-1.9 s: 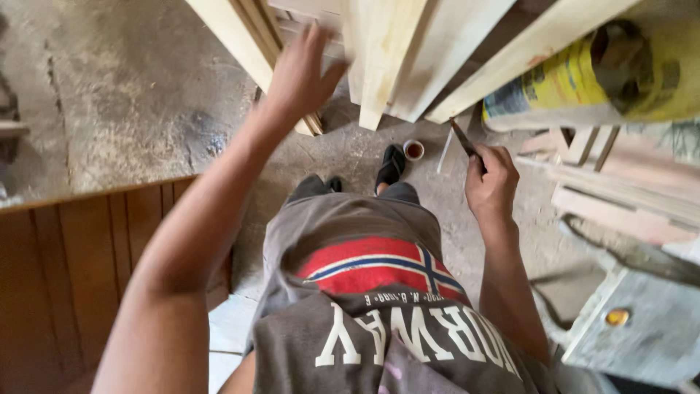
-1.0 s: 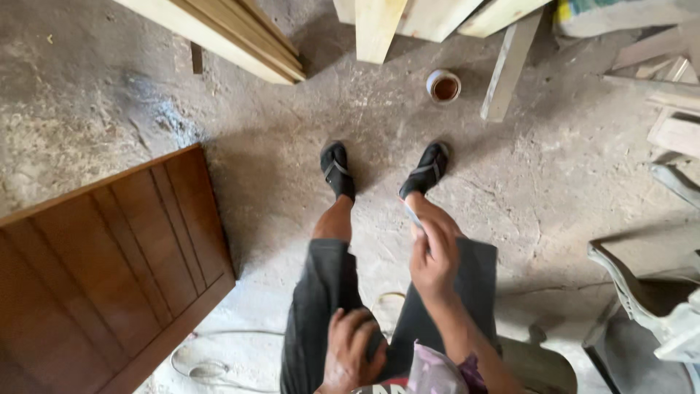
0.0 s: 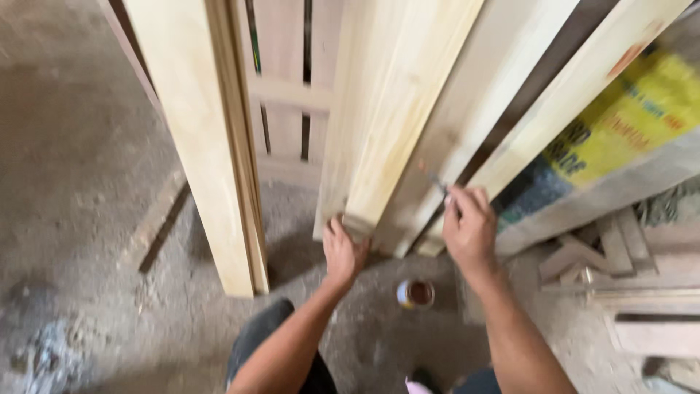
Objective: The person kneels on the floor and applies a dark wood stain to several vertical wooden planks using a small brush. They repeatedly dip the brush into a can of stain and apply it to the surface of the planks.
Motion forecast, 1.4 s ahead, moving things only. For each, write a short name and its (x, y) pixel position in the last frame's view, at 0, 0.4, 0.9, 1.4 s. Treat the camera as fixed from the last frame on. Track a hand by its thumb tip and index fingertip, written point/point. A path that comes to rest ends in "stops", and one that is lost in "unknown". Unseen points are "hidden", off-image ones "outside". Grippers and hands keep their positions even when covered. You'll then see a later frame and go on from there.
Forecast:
small metal putty knife: (440, 185) (420, 188) (434, 184) (447, 189)
narrow pale wooden plank: (413, 107) (415, 74) (392, 108) (378, 154)
left hand: (369, 236)/(334, 211) (376, 232)/(334, 205) (355, 219)/(322, 192) (346, 252)/(357, 222)
right hand: (448, 198)/(449, 186) (432, 198)/(430, 189) (447, 196)/(446, 186) (455, 199)/(456, 190)

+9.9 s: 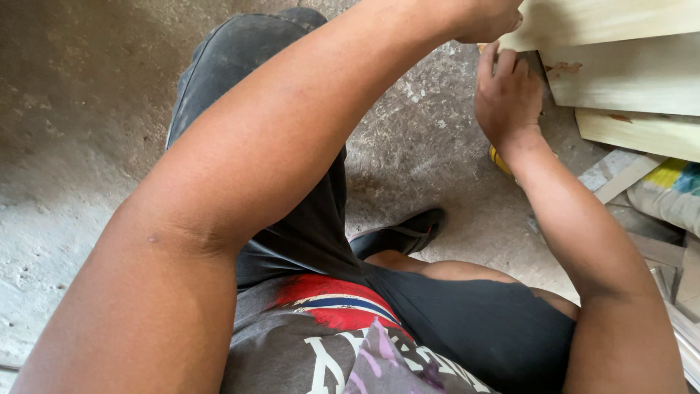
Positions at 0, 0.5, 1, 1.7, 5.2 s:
narrow pale wooden plank: (612, 21) (615, 25) (618, 30) (630, 29) hidden
right hand: (495, 76)/(501, 47) (492, 75)/(501, 53) (493, 70)/(501, 48) (507, 72)/(514, 51) (539, 140)/(538, 130)

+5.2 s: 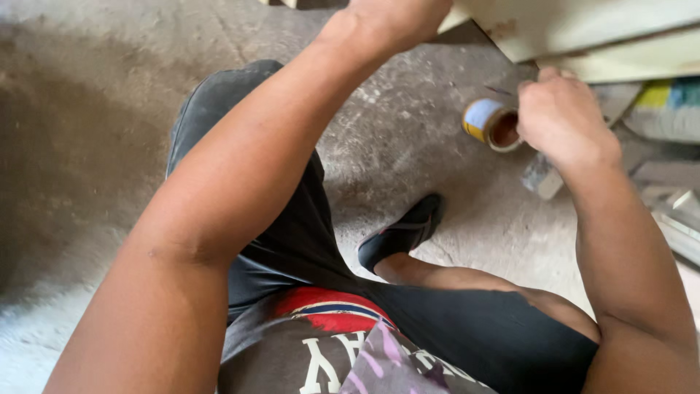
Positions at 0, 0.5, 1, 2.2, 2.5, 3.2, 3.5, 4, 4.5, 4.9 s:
small metal putty knife: hidden hidden (614, 92) outside outside hidden hidden hidden hidden hidden
small yellow can of stain: (492, 125) (492, 125) (492, 125) (532, 165) hidden hidden hidden hidden hidden hidden
right hand: (531, 115)/(531, 105) (506, 181)/(510, 181) (648, 126)/(632, 108) outside outside unknown

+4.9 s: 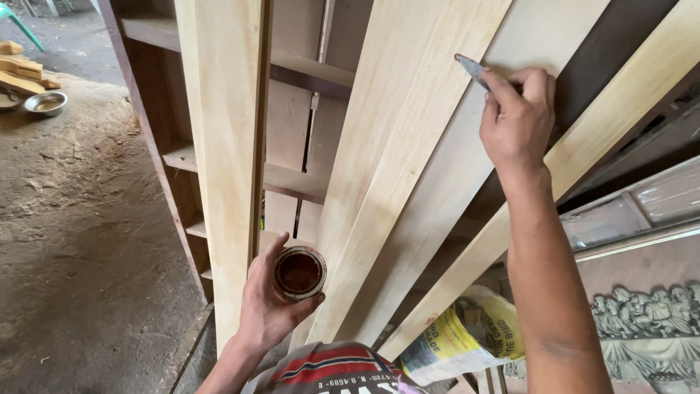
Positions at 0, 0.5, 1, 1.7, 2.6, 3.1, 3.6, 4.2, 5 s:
small metal putty knife: (478, 72) (463, 95) (473, 74) (477, 39) outside outside outside (448, 131) (439, 168)
small yellow can of stain: (297, 274) (297, 268) (303, 265) (308, 265) (303, 252) (305, 257) (305, 254) (301, 255) (282, 284)
narrow pale wooden plank: (419, 137) (419, 137) (419, 137) (419, 137) (419, 137) (419, 137) (419, 137) (423, 123) (441, 180)
left hand: (320, 297)/(283, 234) (319, 293)/(286, 229) (322, 291)/(288, 227) (327, 290)/(292, 224) (325, 270)/(290, 204) (324, 276)/(294, 205) (328, 270)/(290, 204) (326, 274)/(290, 209) (302, 312)/(274, 250)
right hand: (492, 98)/(486, 77) (481, 109)/(470, 93) (489, 93)/(480, 79) (493, 64)/(484, 44) outside outside outside (427, 129)/(455, 131) (409, 168)/(451, 176)

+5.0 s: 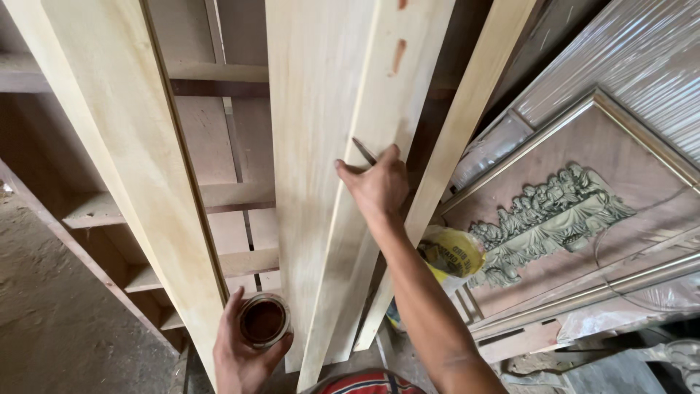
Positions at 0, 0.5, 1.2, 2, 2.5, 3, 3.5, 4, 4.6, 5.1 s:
small metal putty knife: (366, 154) (462, 112) (437, 181) outside (328, 341) outside (304, 387) (339, 251) (324, 119) (329, 123)
small yellow can of stain: (262, 321) (298, 349) outside outside outside outside outside outside outside outside
narrow pale wooden plank: (372, 164) (435, 178) (416, 227) (438, 312) stops
left hand: (290, 336)/(238, 289) (325, 356)/(263, 320) outside outside outside outside outside outside outside/(181, 380) outside/(183, 373)
right hand: (341, 164)/(380, 158) (430, 126)/(473, 112) (416, 190)/(437, 177) outside (331, 350)/(321, 335) outside (322, 377)/(309, 383) (359, 257)/(351, 251) (344, 140)/(330, 122) (358, 139)/(333, 128)

